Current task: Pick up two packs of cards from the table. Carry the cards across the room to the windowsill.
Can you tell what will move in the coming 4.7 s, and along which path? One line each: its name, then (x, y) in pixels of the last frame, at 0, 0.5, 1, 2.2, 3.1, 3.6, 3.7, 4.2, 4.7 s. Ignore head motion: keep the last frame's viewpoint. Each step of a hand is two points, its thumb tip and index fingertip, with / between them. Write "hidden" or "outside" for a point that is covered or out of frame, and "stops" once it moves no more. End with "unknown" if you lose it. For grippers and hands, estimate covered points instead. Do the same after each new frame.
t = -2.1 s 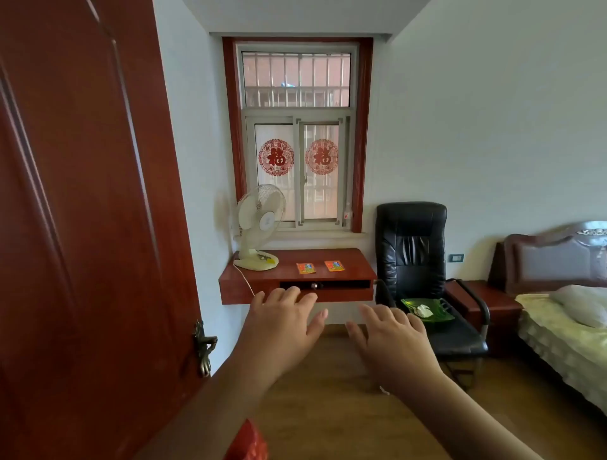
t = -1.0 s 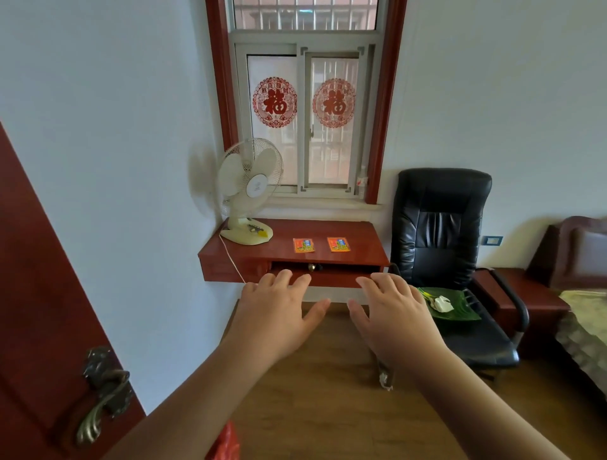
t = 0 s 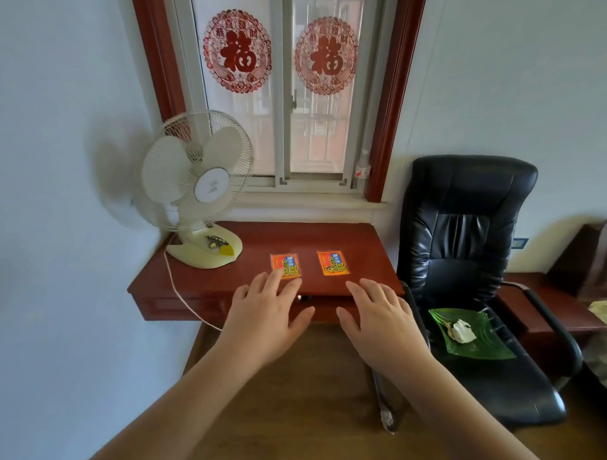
orange card pack: (285, 265) (285, 265) (285, 265) (285, 272) (286, 266) (292, 256) (290, 255) (295, 256) (359, 283)
orange card pack: (333, 263) (333, 263) (333, 263) (332, 267) (333, 265) (328, 251) (329, 252) (332, 270) (394, 311)
left hand: (311, 305)/(297, 276) (313, 252)/(302, 230) (292, 253)/(287, 242) (290, 267)/(265, 269) (290, 262)/(283, 261) (290, 248)/(289, 249) (286, 244)/(287, 246) (291, 244)/(295, 242) (361, 267)/(366, 270)
right hand: (337, 304)/(348, 276) (333, 250)/(339, 234) (313, 244)/(321, 229) (325, 264)/(348, 262) (327, 261)/(345, 265) (329, 245)/(329, 248) (330, 246)/(329, 249) (336, 261)/(333, 266) (402, 302)/(398, 305)

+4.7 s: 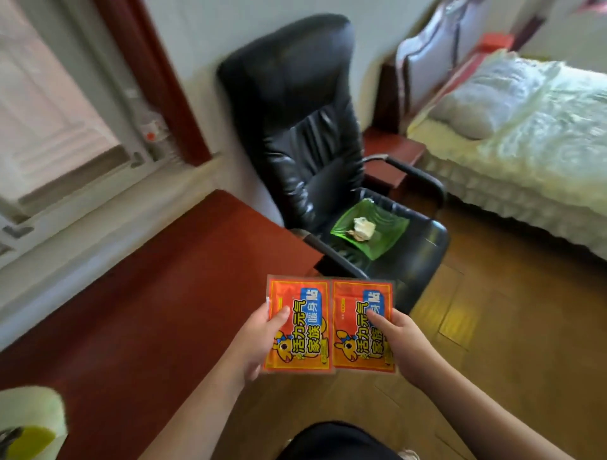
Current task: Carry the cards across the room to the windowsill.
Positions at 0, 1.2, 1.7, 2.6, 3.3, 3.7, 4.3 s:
orange card pack: (298, 324) outside outside outside outside outside outside
orange card pack: (364, 325) outside outside outside outside outside outside
left hand: (286, 306)/(294, 304) outside outside outside outside outside outside
right hand: (365, 310)/(360, 312) outside outside outside outside outside outside

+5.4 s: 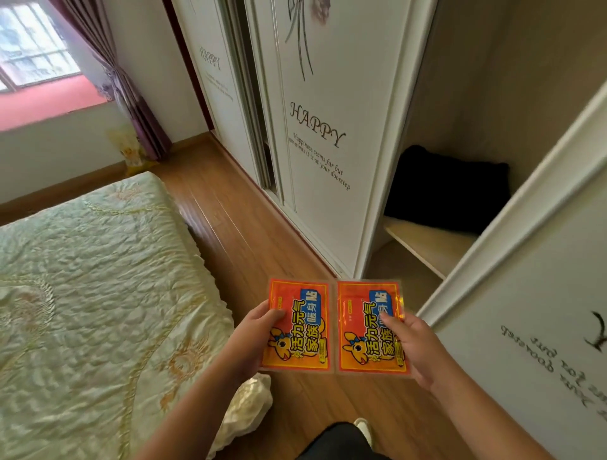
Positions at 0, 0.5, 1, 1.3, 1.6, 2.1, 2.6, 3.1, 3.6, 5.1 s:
orange card pack: (298, 325) (276, 264) (209, 210) (195, 191) (189, 165) (173, 139) (145, 121) (141, 107) (141, 85) (86, 70)
orange card pack: (373, 326) (331, 252) (253, 194) (237, 178) (226, 152) (209, 128) (175, 109) (169, 98) (167, 80) (106, 65)
left hand: (282, 313)/(292, 303) (262, 256)/(268, 248) (198, 207)/(203, 202) (183, 189)/(188, 184) (179, 163)/(183, 160) (162, 137)/(167, 134) (136, 119)/(141, 116) (132, 105)/(136, 104) (132, 82)/(136, 82) (78, 69)/(81, 70)
right hand: (379, 316)/(371, 313) (333, 241)/(328, 243) (254, 184)/(250, 187) (239, 169)/(235, 172) (226, 145)/(223, 148) (209, 122)/(206, 126) (176, 104)/(173, 107) (169, 92)/(167, 96) (167, 75)/(166, 79) (104, 61)/(103, 65)

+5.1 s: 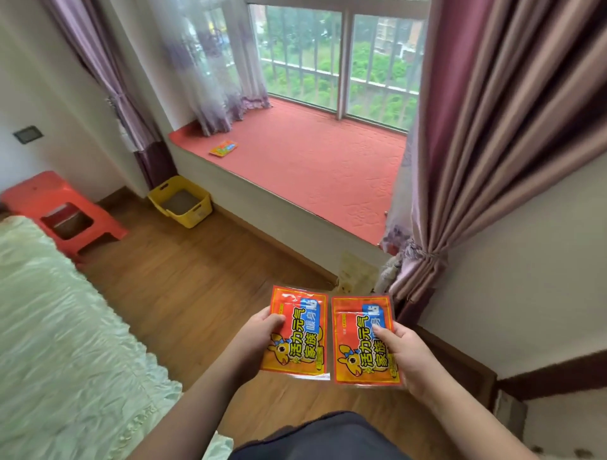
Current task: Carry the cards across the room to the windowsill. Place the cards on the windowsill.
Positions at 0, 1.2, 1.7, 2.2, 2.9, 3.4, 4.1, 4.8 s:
orange card pack: (297, 333) (183, 217) (170, 176) (146, 153) (150, 119) (179, 102) (203, 111) hidden
orange card pack: (365, 340) (226, 202) (209, 161) (179, 141) (187, 121) (201, 108) (208, 113) (215, 131)
left hand: (283, 318)/(291, 318) (171, 212)/(179, 212) (159, 174)/(167, 172) (136, 151)/(143, 150) (144, 116)/(150, 114) (176, 99)/(181, 97) (205, 104)/(210, 110) (215, 127)/(219, 130)
right hand: (372, 327)/(364, 327) (227, 192)/(225, 195) (208, 153)/(207, 157) (180, 134)/(179, 136) (188, 117)/(186, 119) (203, 105)/(201, 106) (213, 111)/(212, 110) (220, 132)/(219, 130)

